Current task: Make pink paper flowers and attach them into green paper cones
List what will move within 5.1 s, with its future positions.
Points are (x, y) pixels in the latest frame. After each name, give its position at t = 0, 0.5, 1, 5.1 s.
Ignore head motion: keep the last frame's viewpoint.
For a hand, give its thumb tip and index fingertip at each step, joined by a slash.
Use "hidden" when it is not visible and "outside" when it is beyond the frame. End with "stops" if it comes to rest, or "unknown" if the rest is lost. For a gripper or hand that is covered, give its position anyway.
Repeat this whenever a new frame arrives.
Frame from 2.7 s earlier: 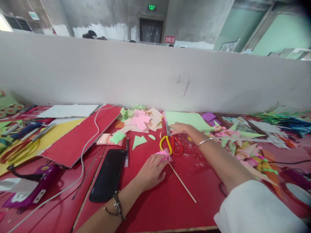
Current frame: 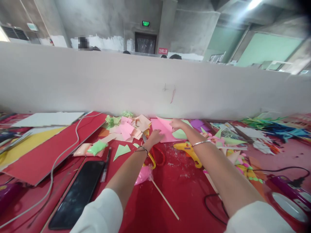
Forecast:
pink paper sheet: (164, 129) (160, 129) (160, 129) (79, 226)
yellow and red scissors: (154, 153) (154, 153) (154, 153) (147, 154)
left hand: (164, 133)/(164, 131) (167, 126)/(168, 126) (166, 126)/(167, 126) (37, 226)/(44, 217)
right hand: (166, 125)/(167, 124) (164, 124)/(165, 130) (162, 127)/(166, 131) (133, 142)/(134, 138)

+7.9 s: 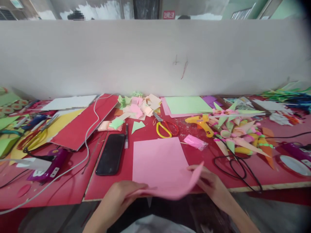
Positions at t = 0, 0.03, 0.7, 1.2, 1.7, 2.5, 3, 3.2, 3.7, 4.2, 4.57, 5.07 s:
pink paper sheet: (161, 170) (163, 167) (162, 159) (164, 158) (164, 159) (163, 160) (163, 161) (163, 160) (165, 160) (164, 160) (166, 162) (166, 168)
left hand: (140, 190)/(147, 187) (140, 185)/(145, 184) (148, 169)/(140, 151) (165, 178)/(166, 162) (164, 180)/(166, 163) (152, 176)/(160, 163) (140, 182)/(146, 166) (139, 183)/(146, 166) (139, 184)/(145, 167) (139, 183)/(144, 166) (137, 184)/(147, 166) (155, 196)/(158, 190)
right hand: (194, 176)/(191, 179) (193, 175)/(192, 178) (190, 161)/(194, 170) (190, 161)/(194, 169) (190, 160)/(192, 169) (189, 161)/(191, 168) (190, 161)/(191, 163) (176, 171)/(169, 164) (162, 199)/(156, 185) (197, 186)/(191, 178) (203, 173)/(201, 174) (168, 195)/(162, 190)

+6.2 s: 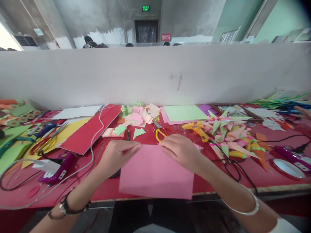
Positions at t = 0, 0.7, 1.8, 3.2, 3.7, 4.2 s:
pink paper sheet: (156, 172) (167, 167) (141, 172) (147, 165) (156, 170) (155, 171)
left hand: (138, 146)/(139, 147) (128, 141)/(128, 145) (125, 156)/(120, 163) (150, 173)/(157, 167) (163, 180)/(159, 161) (157, 182)/(157, 164)
right hand: (163, 146)/(161, 145) (165, 146)/(168, 151) (187, 144)/(189, 149) (149, 185)/(152, 162) (152, 190)/(152, 162) (152, 188)/(152, 164)

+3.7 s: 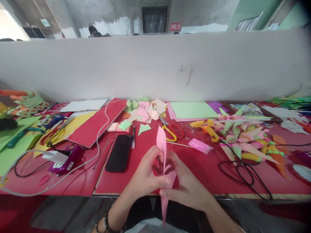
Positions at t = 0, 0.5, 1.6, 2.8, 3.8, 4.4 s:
pink paper sheet: (164, 170) (163, 171) (175, 148) (169, 158) (162, 162) (165, 158)
left hand: (173, 182)/(167, 160) (167, 184)/(165, 163) (128, 142)/(122, 128) (166, 123)/(160, 134) (130, 135)/(125, 142) (131, 151)/(131, 144)
right hand: (160, 190)/(160, 161) (160, 188)/(159, 163) (208, 141)/(204, 144) (202, 147)/(201, 156) (203, 146)/(206, 159) (209, 146)/(203, 150)

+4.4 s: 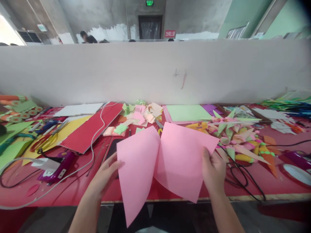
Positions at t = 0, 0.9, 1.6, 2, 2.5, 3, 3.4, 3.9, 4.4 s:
pink paper sheet: (160, 162) (156, 178) (156, 177) (190, 161) (218, 148) (158, 167) (155, 169) (163, 166) (158, 166)
pink paper half sheet: hidden hidden hidden (122, 165) (104, 175) (72, 158) (129, 106) (169, 100) (179, 114)
left hand: (125, 156)/(126, 148) (118, 159)/(121, 159) (117, 157)/(118, 164) (102, 157)/(102, 164) (82, 167)/(80, 179) (50, 165)/(47, 179) (130, 111)/(128, 116) (167, 104)/(168, 104) (169, 112)/(170, 111)
right hand: (203, 149)/(198, 152) (191, 151)/(195, 163) (196, 151)/(198, 161) (214, 150)/(209, 154) (232, 160)/(224, 151) (172, 187)/(160, 186) (172, 192)/(161, 193) (170, 190)/(162, 191) (170, 187)/(161, 188)

